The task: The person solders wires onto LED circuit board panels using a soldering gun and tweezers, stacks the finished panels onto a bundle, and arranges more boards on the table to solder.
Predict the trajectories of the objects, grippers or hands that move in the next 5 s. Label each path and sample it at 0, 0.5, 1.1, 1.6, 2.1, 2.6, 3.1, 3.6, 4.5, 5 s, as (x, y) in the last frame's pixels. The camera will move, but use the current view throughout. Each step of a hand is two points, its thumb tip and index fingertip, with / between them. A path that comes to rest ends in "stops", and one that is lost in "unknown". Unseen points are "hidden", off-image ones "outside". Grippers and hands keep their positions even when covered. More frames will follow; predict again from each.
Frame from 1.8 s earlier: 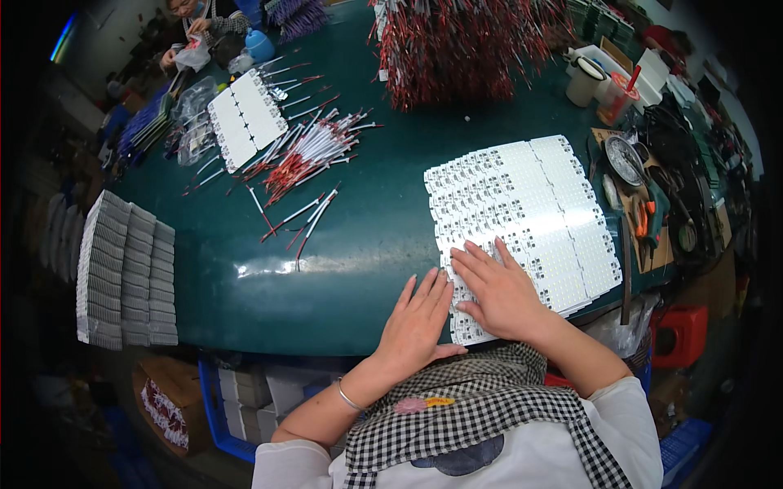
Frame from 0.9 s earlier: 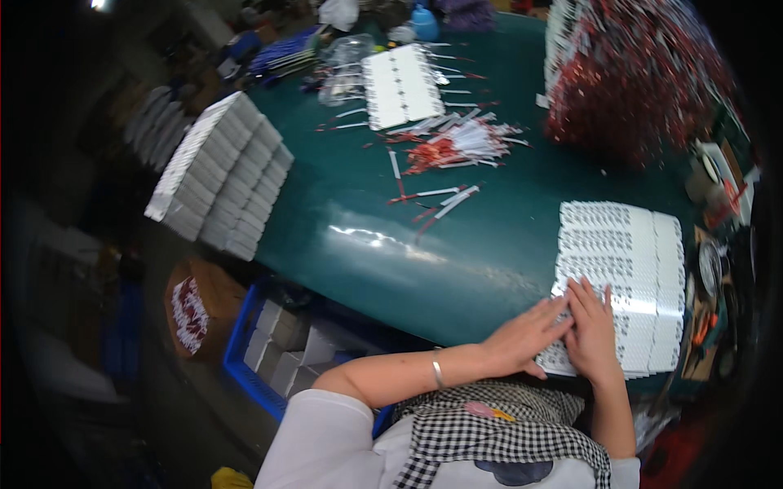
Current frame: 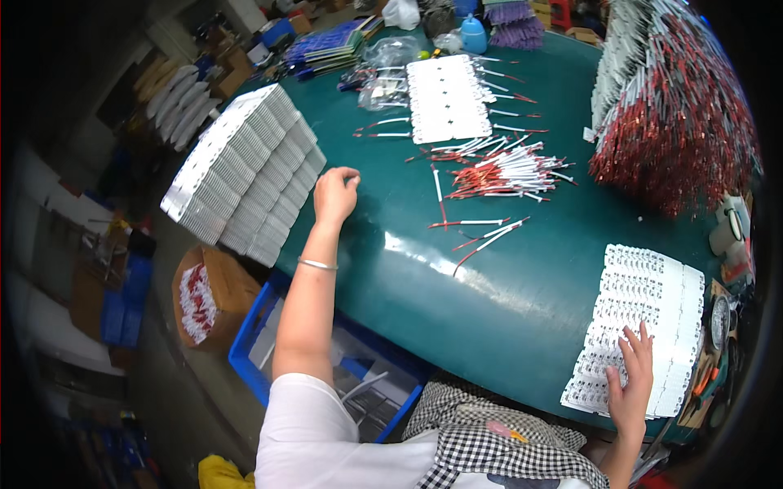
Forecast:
white LED panel with wires: (448, 98) (440, 99) (445, 94) (492, 145) (543, 149) (554, 153) stops
white foam box: (743, 224) (743, 224) (743, 224) (735, 229) hidden hidden (736, 305) (726, 318) (724, 330) (723, 332)
black plastic case with blue strap: hidden hidden hidden (734, 232) hidden hidden (733, 337) (743, 304) (726, 318) (728, 322)
left hand: (358, 177)/(357, 174) (414, 117)/(391, 112) (407, 95)/(407, 97) (440, 138)/(438, 138) (515, 160)/(496, 149) unknown
right hand: (615, 370)/(624, 338) (639, 418)/(658, 393) (751, 269)/(750, 271) (739, 247)/(737, 259) unknown

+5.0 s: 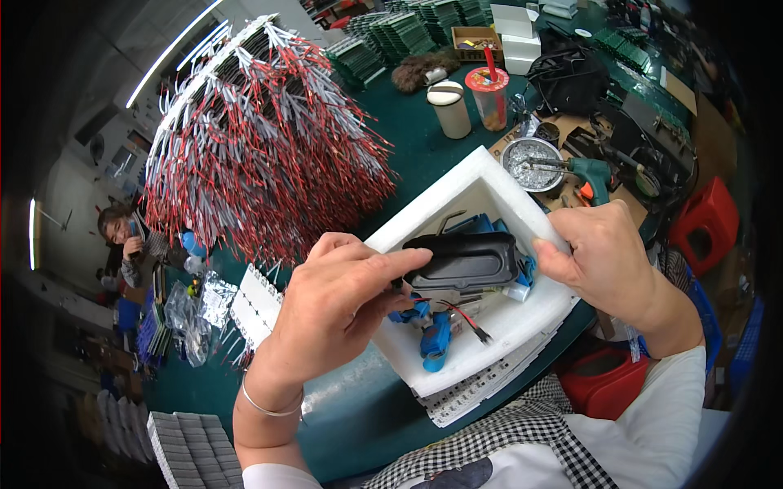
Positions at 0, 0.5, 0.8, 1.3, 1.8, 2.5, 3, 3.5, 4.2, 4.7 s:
white foam box: (471, 271) (455, 272) (456, 276) (472, 286) (478, 277) (469, 297) (589, 112) (557, 17) (500, 43) (467, 75)
black plastic case with blue strap: (460, 262) (453, 260) (447, 259) (455, 289) (482, 269) (479, 289) (596, 111) (565, 15) (502, 41) (474, 75)
left hand: (401, 306)/(420, 269) (464, 335)/(493, 304) (481, 329)/(497, 301) (429, 342)/(447, 304) (423, 340)/(437, 324) (429, 360)/(448, 341) (403, 372)/(407, 367) (384, 378)/(375, 355) stops
right hand: (541, 248)/(570, 247) (532, 255)/(557, 253) (534, 259)/(559, 255) (547, 264)/(572, 259) (556, 251)/(581, 251) (549, 262)/(575, 260) (661, 108)/(667, 118) (597, 17)/(605, 18) (524, 33)/(534, 31) (493, 47)/(509, 52)

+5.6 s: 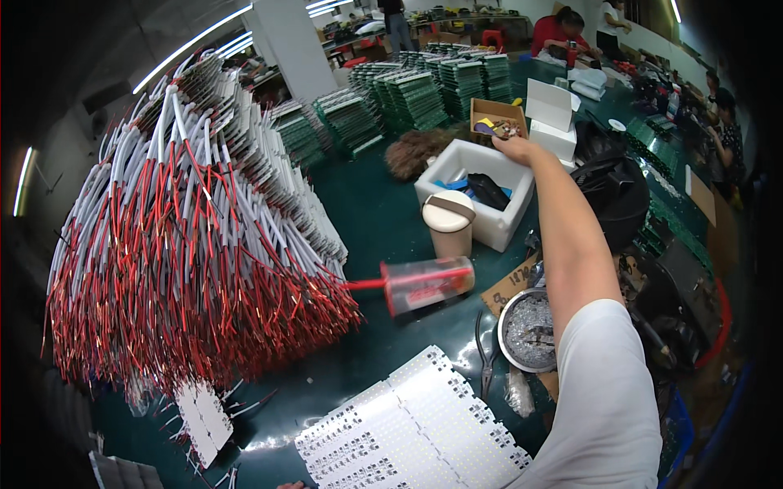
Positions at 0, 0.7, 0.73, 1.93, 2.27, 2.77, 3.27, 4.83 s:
plastic cup with red lid and straw: (427, 284) (420, 287) (422, 286) (461, 278) stops
small cardboard box of parts: (498, 122) (493, 122) (494, 122) (539, 104) (546, 316) (558, 266) (539, 200) hidden
left hand: outside/(302, 487) (393, 325)/(374, 305) (397, 323)/(380, 305) (466, 261)/(471, 246) (506, 233)/(469, 224) (480, 140)/(471, 132) (477, 60)/(494, 31) (192, 462)/(181, 454)
right hand: (492, 141)/(505, 144) (506, 148)/(507, 152) (506, 147)/(507, 151) (588, 163)/(582, 152) (585, 306)/(578, 310) (560, 274)/(560, 267) (548, 234)/(543, 216) (510, 286)/(488, 249)

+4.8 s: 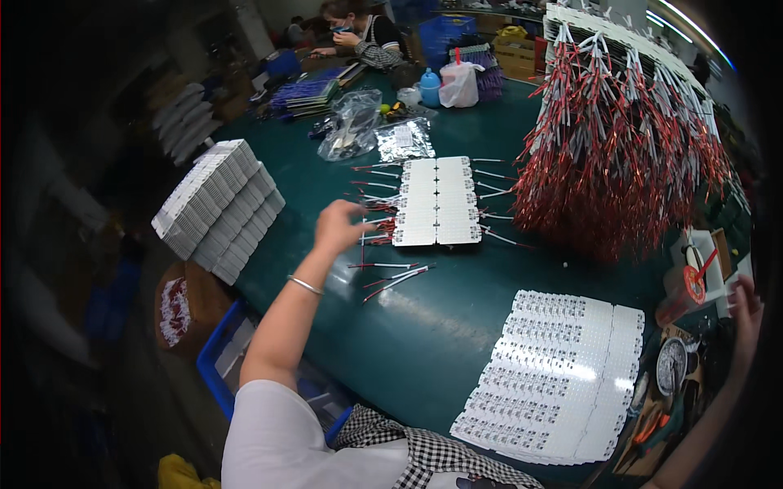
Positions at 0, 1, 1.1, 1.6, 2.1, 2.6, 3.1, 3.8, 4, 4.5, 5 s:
white LED panel with wires: (437, 200) (535, 302) (570, 332) (598, 373) (598, 382) (592, 377) (575, 376) (565, 380) stops
metal tweezers: hidden (314, 349) (280, 292) (309, 258) (361, 308) (433, 371) (406, 331) (401, 364) (399, 360) stops
left hand: (367, 229)/(362, 216) (309, 330)/(308, 326) (288, 293)/(287, 289) (315, 269)/(314, 262) (350, 313)/(347, 309) (433, 377)/(426, 371) (407, 345)/(413, 348) (414, 372)/(418, 366) stops
right hand: (725, 304)/(726, 287) (582, 390)/(590, 365) (606, 420)/(616, 391) (615, 450)/(622, 431) (608, 453)/(618, 439) (598, 444)/(618, 439) (594, 465)/(614, 455) (540, 469)/(555, 460) stops

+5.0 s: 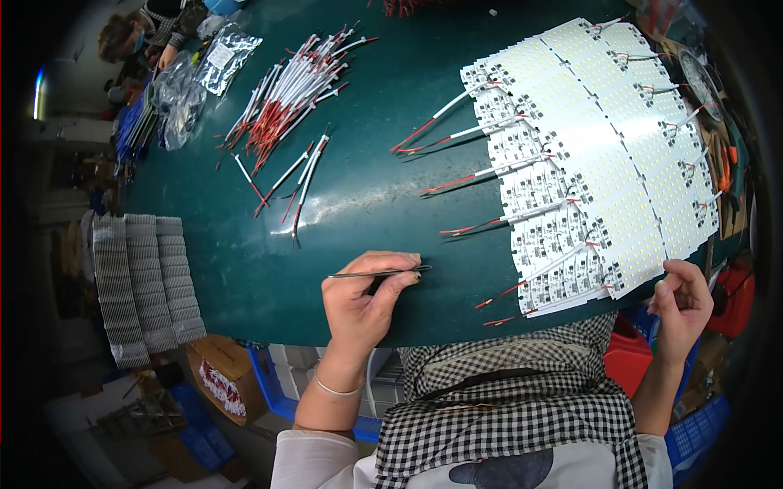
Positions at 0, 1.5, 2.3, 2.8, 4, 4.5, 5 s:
metal tweezers: (379, 271) (512, 219) (527, 256) (539, 242) stops
green soldering gun: (738, 156) (739, 155) hidden (746, 287) (725, 284) (721, 283) (725, 271)
left hand: (409, 271)/(408, 262) (548, 219)/(546, 208) (562, 250)/(562, 240) (578, 240)/(576, 225) (571, 237)/(569, 224) stops
right hand: (660, 283)/(667, 264) (726, 169)/(726, 178) (737, 334)/(741, 275) (688, 370)/(691, 317) (652, 372)/(663, 331) (647, 371)/(661, 320) (656, 356)/(656, 338)

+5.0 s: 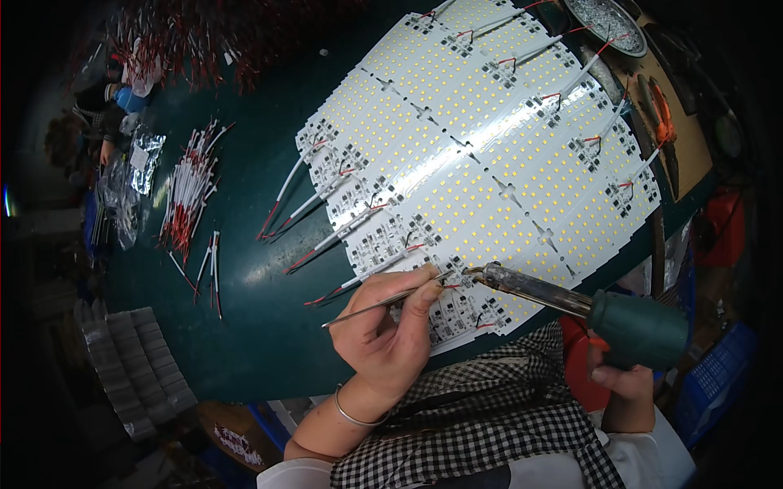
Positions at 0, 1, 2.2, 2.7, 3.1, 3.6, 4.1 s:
metal tweezers: (385, 301) hidden (391, 294) (393, 298) (389, 298) (378, 292) (356, 284)
green soldering gun: (628, 324) (614, 329) (623, 324) (620, 321) (660, 306) hidden hidden
right hand: (593, 371)/(594, 348) (579, 372)/(588, 326) (588, 378)/(592, 327) (587, 376)/(595, 325) (612, 373)/(624, 299) (739, 279)/(734, 208) (717, 176)/(722, 143)

